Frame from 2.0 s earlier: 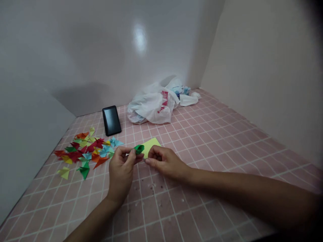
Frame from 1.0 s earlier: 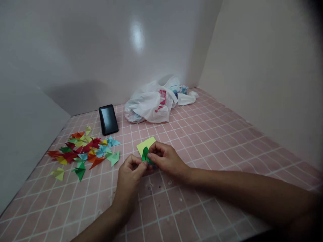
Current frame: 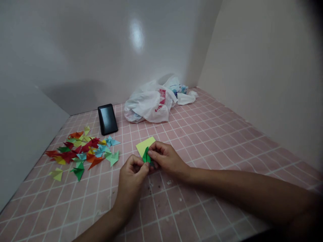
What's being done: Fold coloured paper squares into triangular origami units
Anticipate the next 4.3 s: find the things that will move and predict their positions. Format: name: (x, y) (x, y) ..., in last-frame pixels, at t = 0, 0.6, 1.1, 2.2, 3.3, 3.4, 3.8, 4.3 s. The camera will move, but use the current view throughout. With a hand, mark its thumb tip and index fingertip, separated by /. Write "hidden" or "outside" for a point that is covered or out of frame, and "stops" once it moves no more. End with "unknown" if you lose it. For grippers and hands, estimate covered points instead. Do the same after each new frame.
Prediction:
green folded origami paper: (147, 156) (146, 160) (148, 161) (146, 163) (143, 167) stops
left hand: (151, 162)/(146, 168) (142, 152)/(141, 156) (147, 154)/(146, 160) (147, 154)/(145, 161) (149, 158)/(146, 164) (147, 157)/(145, 163) stops
right hand: (147, 152)/(151, 156) (146, 154)/(150, 157) (146, 154)/(149, 158) (147, 154)/(148, 152) (155, 161)/(152, 163) (153, 158)/(152, 157) (149, 158)/(150, 156) (149, 157)/(149, 159)

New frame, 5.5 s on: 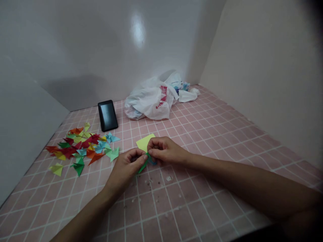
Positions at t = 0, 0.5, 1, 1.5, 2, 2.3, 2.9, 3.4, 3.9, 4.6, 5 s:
green folded origami paper: (144, 164) (143, 164) (146, 156) (147, 155) (144, 164) stops

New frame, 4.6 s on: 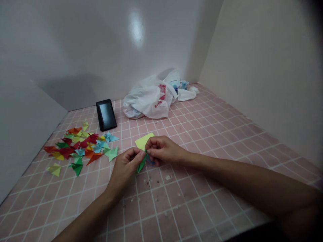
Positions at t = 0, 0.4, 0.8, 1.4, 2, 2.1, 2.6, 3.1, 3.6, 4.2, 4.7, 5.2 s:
green folded origami paper: (142, 163) (142, 164) (142, 164) (139, 159) (143, 165) (144, 164) (144, 156) (143, 154) (142, 154) (144, 150) (143, 147) (145, 149)
left hand: (146, 152)/(146, 159) (145, 152)/(146, 159) (146, 153)/(147, 157) (145, 155)/(149, 161) (149, 155)/(149, 161) (148, 154)/(149, 161) (152, 158)/(147, 150) (147, 154)/(143, 149) (145, 156)/(144, 148) (143, 150)/(142, 157) (133, 143)/(136, 150) (146, 152)/(143, 152)
right hand: (148, 153)/(147, 153) (149, 155)/(148, 155) (149, 153)/(148, 153) (145, 151)/(148, 154) (146, 153)/(152, 159) (146, 151)/(153, 158) (146, 149)/(152, 153) (146, 148)/(151, 151) (147, 153)/(150, 158) (149, 150)/(154, 155) (148, 145)/(152, 149) (145, 148)/(150, 149)

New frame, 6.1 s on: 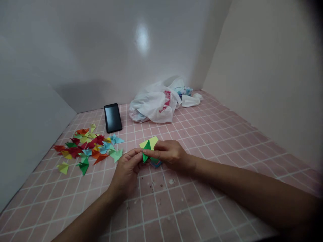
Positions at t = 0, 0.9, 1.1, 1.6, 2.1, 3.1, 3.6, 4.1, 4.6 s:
green folded origami paper: (146, 151) (150, 150) (150, 152) (151, 153) (148, 154) (151, 155) (149, 156) (152, 156) (147, 148)
left hand: (146, 152)/(147, 153) (151, 154)/(149, 156) (150, 154)/(149, 158) (150, 154)/(148, 160) (141, 155)/(142, 156) (149, 154)/(149, 160) (150, 154)/(149, 161) (156, 157)/(154, 164) (139, 145)/(143, 150)

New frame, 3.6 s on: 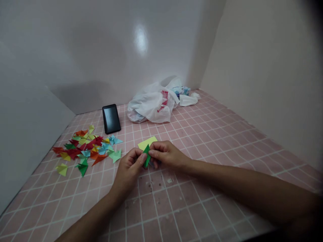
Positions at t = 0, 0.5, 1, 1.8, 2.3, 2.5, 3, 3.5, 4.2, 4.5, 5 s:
green folded origami paper: (146, 156) (150, 156) (145, 148) (144, 156) (146, 158) (147, 159) (146, 160) (145, 152) (144, 145) (147, 142) (158, 141)
left hand: (148, 154)/(147, 160) (153, 157)/(152, 164) (137, 146)/(140, 150) (146, 152)/(143, 160) (145, 151)/(146, 157) (145, 152)/(145, 157) (142, 152)/(141, 159) (141, 149)/(140, 157) (146, 150)/(142, 150) (152, 150)/(148, 153) (145, 142)/(142, 147)
right hand: (146, 153)/(152, 159) (147, 150)/(153, 155) (148, 148)/(153, 150) (146, 159)/(151, 161) (147, 157)/(151, 161) (148, 158)/(153, 161) (145, 160)/(149, 165) (148, 151)/(154, 157) (149, 139)/(150, 145) (148, 148)/(153, 151) (157, 138)/(160, 145)

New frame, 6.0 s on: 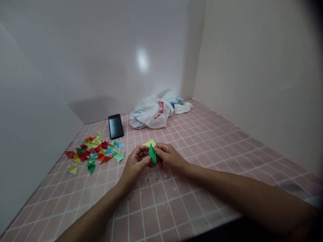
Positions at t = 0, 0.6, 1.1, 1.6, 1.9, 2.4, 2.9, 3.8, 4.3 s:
right hand: (151, 148)/(155, 157) (152, 148)/(152, 153) (151, 149)/(152, 154) (151, 152)/(151, 155) (151, 153)/(152, 154) (153, 156)/(156, 159) (151, 155)/(152, 153) (150, 154)/(154, 154) (153, 156)/(153, 153)

